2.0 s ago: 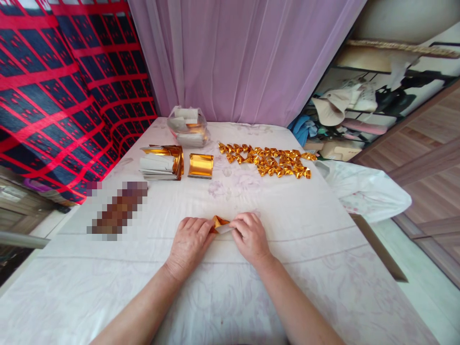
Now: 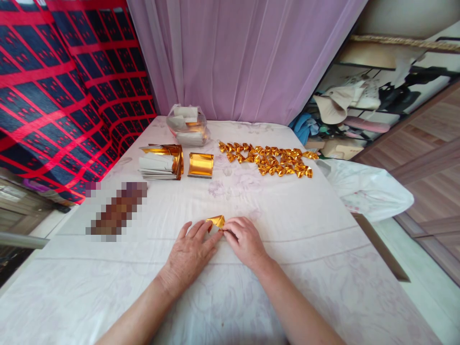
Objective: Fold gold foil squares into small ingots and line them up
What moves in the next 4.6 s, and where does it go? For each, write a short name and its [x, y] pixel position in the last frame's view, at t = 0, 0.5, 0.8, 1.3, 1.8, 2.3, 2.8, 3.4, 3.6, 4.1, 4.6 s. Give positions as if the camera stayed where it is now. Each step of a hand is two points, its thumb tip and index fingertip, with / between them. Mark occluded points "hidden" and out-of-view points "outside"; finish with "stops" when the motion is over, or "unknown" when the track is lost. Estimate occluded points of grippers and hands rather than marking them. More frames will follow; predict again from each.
left hand: [213, 245]/[223, 231] [214, 245]/[222, 233] [214, 245]/[222, 232] [214, 246]/[222, 233] [214, 245]/[221, 233] [214, 246]/[221, 235] [214, 246]/[222, 234] [214, 247]/[222, 235] [213, 248]/[220, 236] [210, 246]/[216, 238] [209, 245]/[215, 238]

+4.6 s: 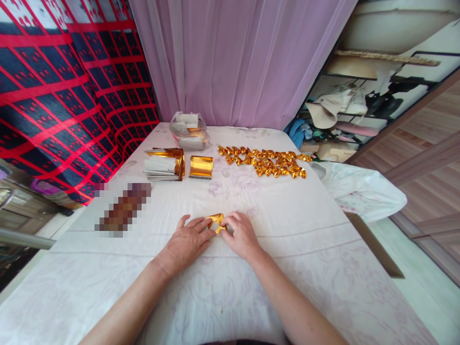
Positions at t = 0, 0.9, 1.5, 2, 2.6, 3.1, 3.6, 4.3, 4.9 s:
left hand: [209, 241]/[215, 234] [208, 228]/[213, 224] [210, 225]/[210, 226] [209, 223]/[211, 220] [213, 226]/[213, 224] [211, 223]/[209, 225] [210, 222]/[208, 225] [209, 222]/[216, 220] [208, 223]/[216, 219]
right hand: [223, 228]/[221, 227] [226, 229]/[220, 230] [225, 233]/[221, 228] [226, 229]/[219, 225] [227, 226]/[223, 227] [228, 224]/[227, 228] [227, 222]/[228, 226] [229, 222]/[225, 223] [223, 217]/[228, 224]

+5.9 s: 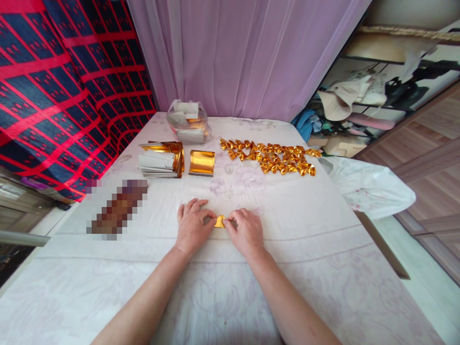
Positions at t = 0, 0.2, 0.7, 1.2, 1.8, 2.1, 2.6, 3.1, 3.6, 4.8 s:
folded gold foil ingot: [219, 221] [219, 222] [220, 222] [220, 222] [220, 221] [221, 222] [222, 223] [223, 221] [221, 222] [224, 210]
left hand: [213, 219]/[215, 220] [212, 218]/[213, 215] [210, 220]/[213, 219] [210, 221]/[215, 219] [212, 222]/[219, 221] [209, 222]/[218, 219] [211, 223]/[218, 220] [211, 224]/[218, 219] [213, 225]/[219, 219] [214, 210]/[215, 209]
right hand: [227, 219]/[229, 222] [226, 220]/[229, 222] [228, 220]/[230, 222] [228, 223]/[229, 222] [227, 227]/[222, 219] [229, 228]/[224, 219] [233, 233]/[228, 222] [225, 238]/[220, 225] [235, 234]/[229, 225] [235, 210]/[229, 213]

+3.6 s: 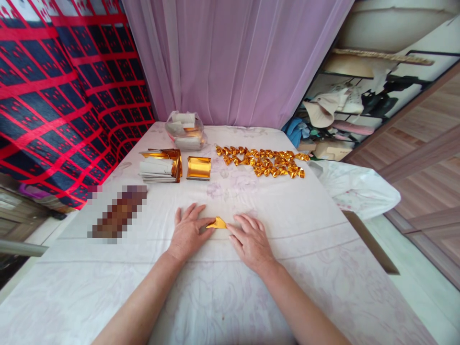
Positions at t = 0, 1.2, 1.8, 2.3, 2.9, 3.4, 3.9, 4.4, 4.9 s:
folded gold foil ingot: [218, 223] [220, 211] [221, 210] [223, 211] [224, 212] stops
left hand: [210, 227]/[216, 221] [211, 211]/[212, 211] [213, 211]/[214, 206] [213, 212]/[213, 214] [214, 212]/[213, 217] stops
right hand: [231, 235]/[226, 226] [230, 211]/[225, 214] [229, 211]/[226, 211] [232, 211]/[228, 210] [234, 212]/[230, 215] [233, 212]/[230, 216] [233, 211]/[229, 217] [232, 212]/[229, 218] [231, 214]/[228, 221]

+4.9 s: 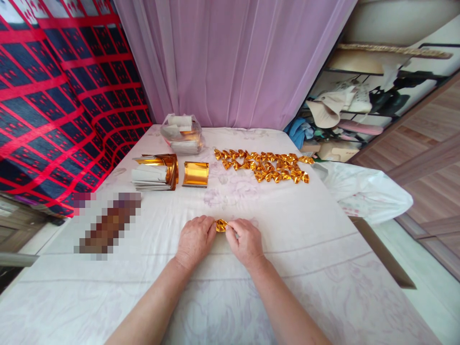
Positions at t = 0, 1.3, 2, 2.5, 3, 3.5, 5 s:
folded gold foil ingot: [221, 226] [223, 224] [222, 222] [245, 184] [251, 176] stops
left hand: [212, 223]/[213, 228] [215, 224]/[213, 228] [214, 222]/[212, 223] [199, 208]/[202, 213] [200, 209]/[204, 216] stops
right hand: [230, 225]/[227, 232] [232, 223]/[229, 227] [232, 224]/[233, 235] [253, 190]/[252, 196] [255, 180]/[255, 184] [256, 180]/[255, 183] [256, 183]/[258, 186]

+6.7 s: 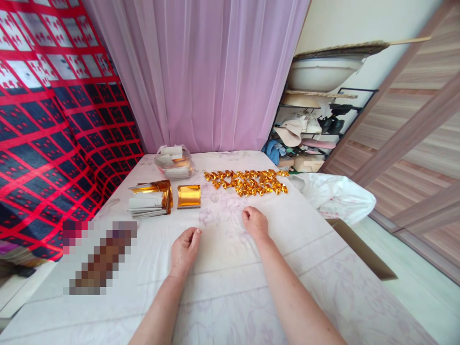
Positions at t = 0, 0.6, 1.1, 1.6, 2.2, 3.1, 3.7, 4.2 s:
gold foil square: [189, 196] [189, 196] [189, 196] [190, 194] [199, 204] [220, 237] [221, 237] [215, 235]
left hand: [199, 231]/[201, 236] [198, 228]/[199, 234] [190, 207]/[192, 205] [190, 208]/[187, 205] [199, 217]/[203, 214] [218, 256]/[221, 254] [215, 255]/[216, 234] [201, 238]/[207, 235]
right hand: [246, 213]/[243, 214] [245, 220]/[242, 222] [245, 220]/[242, 222] [245, 219]/[242, 221] [245, 219]/[241, 221] [235, 221]/[232, 216] [235, 222]/[230, 220] [242, 221]/[237, 218]

